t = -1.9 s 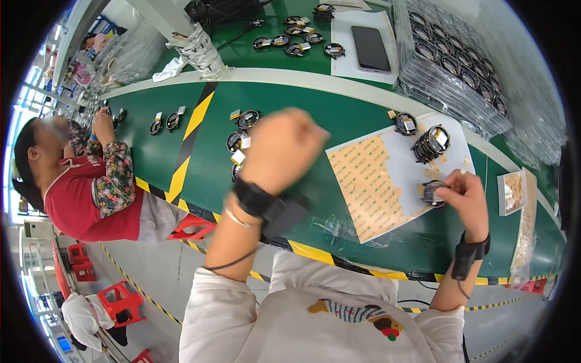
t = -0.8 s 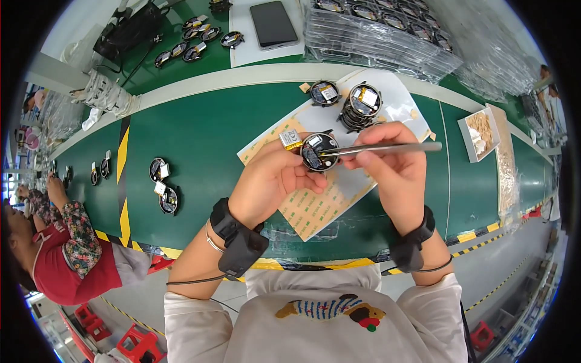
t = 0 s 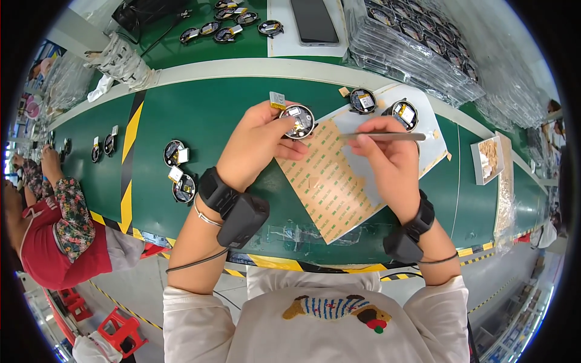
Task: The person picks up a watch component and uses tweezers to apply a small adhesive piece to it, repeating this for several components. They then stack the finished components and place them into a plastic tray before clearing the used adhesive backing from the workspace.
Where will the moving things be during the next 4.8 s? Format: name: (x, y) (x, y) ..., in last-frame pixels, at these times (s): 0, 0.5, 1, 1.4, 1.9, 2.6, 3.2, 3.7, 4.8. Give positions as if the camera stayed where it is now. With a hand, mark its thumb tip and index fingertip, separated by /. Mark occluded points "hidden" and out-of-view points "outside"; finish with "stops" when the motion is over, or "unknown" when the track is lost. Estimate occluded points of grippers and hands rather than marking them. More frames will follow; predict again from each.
metal tweezers: (383, 136) (389, 138) (408, 141) (407, 148) (409, 174) (437, 160) (428, 161) (408, 149) (398, 156)
round black watch case with battery: (296, 122) (322, 136) (326, 135) (341, 145) (331, 146) (234, 44) (247, 36) stops
round black watch case with battery: (184, 188) (184, 188) (184, 188) (184, 188) (184, 188) (184, 188) (184, 188) (188, 184) (349, 152)
left hand: (297, 118)/(305, 113) (317, 130)/(326, 126) (319, 134)/(330, 120) (331, 149)/(346, 128) (339, 145)/(343, 140) (242, 43)/(246, 41) (194, 69)/(186, 57) (194, 183)/(186, 178) (335, 127)/(359, 136)
right hand: (362, 138)/(363, 132) (371, 137)/(370, 131) (400, 134)/(398, 130) (396, 143)/(394, 135) (384, 167)/(383, 156) (419, 155)/(419, 145) (408, 156)/(407, 145) (390, 145)/(388, 136) (379, 160)/(386, 146)

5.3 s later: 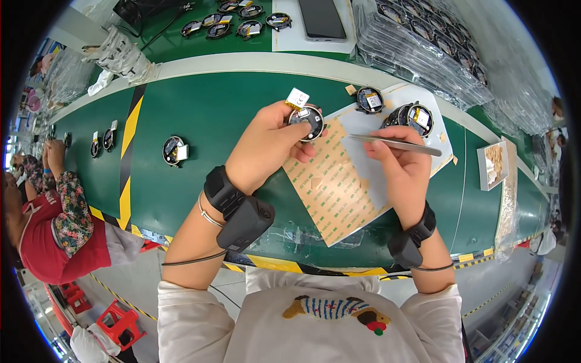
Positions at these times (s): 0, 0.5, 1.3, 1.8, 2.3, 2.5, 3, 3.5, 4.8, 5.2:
metal tweezers: (395, 143) (391, 139) (412, 154) (400, 184) (412, 150) (433, 149) (398, 152) (400, 156) (472, 153) (446, 141)
round black watch case with battery: (306, 123) (309, 127) (345, 149) (336, 150) (341, 151) (349, 155) (347, 156) (358, 158) (446, 160) (421, 149)
small tan adhesive square: hidden (338, 135) (347, 146) (350, 155) (353, 163) hidden hidden hidden hidden hidden
left hand: (309, 122)/(315, 116) (317, 125)/(320, 122) (339, 124)/(352, 139) (346, 151)/(350, 141) (332, 147)/(350, 136) (339, 152)/(359, 142) (347, 153)/(355, 144) (355, 171)/(365, 147) (242, 126)/(236, 97) (178, 148)/(178, 127)
right hand: (376, 142)/(380, 132) (377, 138)/(379, 131) (394, 150)/(396, 142) (378, 171)/(379, 161) (401, 149)/(401, 134) (403, 146)/(403, 138) (361, 165)/(366, 161) (362, 164)/(384, 164) (448, 157)/(453, 159) (429, 145)/(435, 153)

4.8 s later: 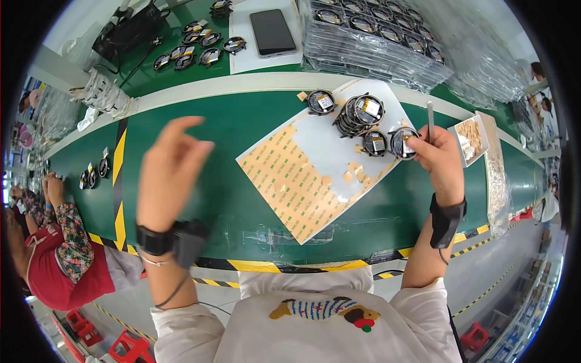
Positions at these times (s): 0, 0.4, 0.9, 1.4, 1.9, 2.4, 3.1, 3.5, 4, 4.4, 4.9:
metal tweezers: (431, 129) (408, 124) (342, 124) (333, 127) (332, 127) (343, 142) (346, 172) (346, 152) (347, 155) (348, 157) (349, 159)
round black watch case with battery: (404, 142) (376, 138) stops
round black watch case with battery: hidden (160, 177) (250, 127) (259, 131) (263, 142) (286, 149) (287, 159) (294, 158) (308, 167) (304, 160) (307, 160)
small tan adhesive square: hidden hidden hidden hidden (286, 137) (283, 150) (283, 153) (283, 154) hidden hidden hidden
left hand: (205, 147)/(197, 123) (159, 175)/(157, 156) (249, 120)/(261, 129) (250, 120)/(263, 129) (258, 130)/(268, 130) (271, 147)/(288, 133) (287, 156)/(291, 147) (284, 163)/(295, 145) (292, 166)/(307, 158) (289, 161)/(303, 151) (290, 170)/(298, 149)
right hand: (406, 139)/(413, 139) (391, 133)/(399, 139) (324, 122)/(318, 128) (313, 128)/(314, 124) (315, 130)/(315, 125) (325, 139)/(326, 135) (319, 167)/(319, 159) (324, 154)/(324, 146) (316, 164)/(310, 148) (314, 170)/(317, 160) (300, 170)/(315, 170)

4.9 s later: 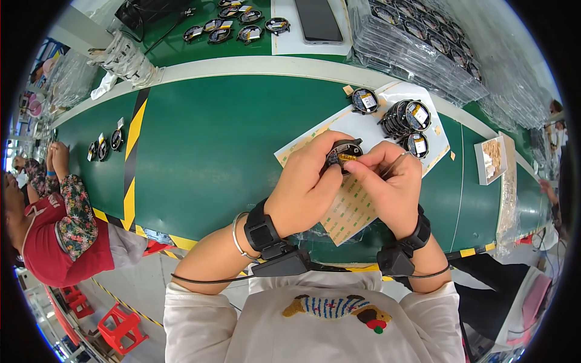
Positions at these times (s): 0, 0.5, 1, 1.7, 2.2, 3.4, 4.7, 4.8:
metal tweezers: (396, 163) (386, 144) (416, 142) (443, 140) hidden hidden hidden hidden
round black watch case with battery: (417, 145) (417, 145) (417, 145) (417, 145) (415, 149) (424, 134) hidden hidden
round black watch case with battery: (343, 155) (352, 167) (339, 172) (405, 134) (411, 139) (431, 136) hidden hidden
round black watch case with battery: hidden hidden hidden (395, 148) (399, 151) (416, 135) hidden hidden
round black watch case with battery: (364, 101) (364, 101) (364, 101) (364, 101) (364, 101) (364, 101) outside outside
left hand: (337, 164)/(347, 144) (350, 186)/(352, 169) (349, 178)/(345, 163) outside outside (205, 216)/(205, 210) (182, 210)/(183, 206) (182, 211)/(184, 207)
right hand: (346, 166)/(361, 168) (355, 166)/(368, 162) (351, 179)/(365, 178) (450, 152)/(454, 151) (421, 159)/(424, 137) (426, 164)/(438, 134) outside outside

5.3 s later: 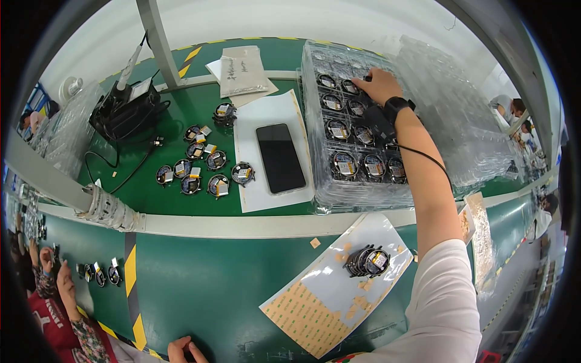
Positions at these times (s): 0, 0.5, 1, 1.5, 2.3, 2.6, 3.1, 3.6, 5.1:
stack of black watch cases: (368, 262) (368, 262) (368, 262) (365, 261) (363, 264) (366, 263) (368, 265) (367, 260) (368, 54)
right hand: (355, 80)/(373, 79) (392, 93)/(395, 87) (378, 267)/(351, 244) (385, 269)/(362, 247) (377, 270)/(355, 254) (375, 273)/(353, 255) (379, 273)/(358, 253) (378, 269)/(362, 248) (353, 52)/(366, 59)

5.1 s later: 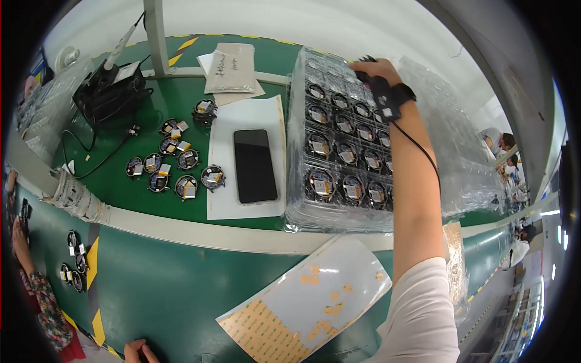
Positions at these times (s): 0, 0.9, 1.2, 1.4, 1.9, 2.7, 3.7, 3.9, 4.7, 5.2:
stack of black watch cases: (366, 69) (355, 85) hidden hidden hidden hidden hidden hidden hidden hidden
sheet of tan adhesive pads: (310, 307) (310, 307) (310, 307) (310, 307) (310, 307) (310, 307) (270, 310) (269, 313) (267, 306) (273, 316)
left hand: (144, 345)/(142, 342) (145, 348)/(144, 344) (145, 347)/(145, 344) (145, 348)/(145, 344) (145, 346)/(144, 343) (99, 257)/(80, 239) (202, 307)/(200, 295) (198, 301)/(197, 295) (178, 292)/(176, 287) (183, 287)/(181, 285)
right hand: (350, 65)/(362, 74) (347, 80)/(363, 87) (359, 82)/(376, 91) (371, 86)/(386, 97) (385, 93)/(399, 99) (345, 80)/(348, 79) (324, 295)/(332, 268) (325, 300)/(335, 273) (332, 257)/(336, 251) (336, 259)/(338, 257)

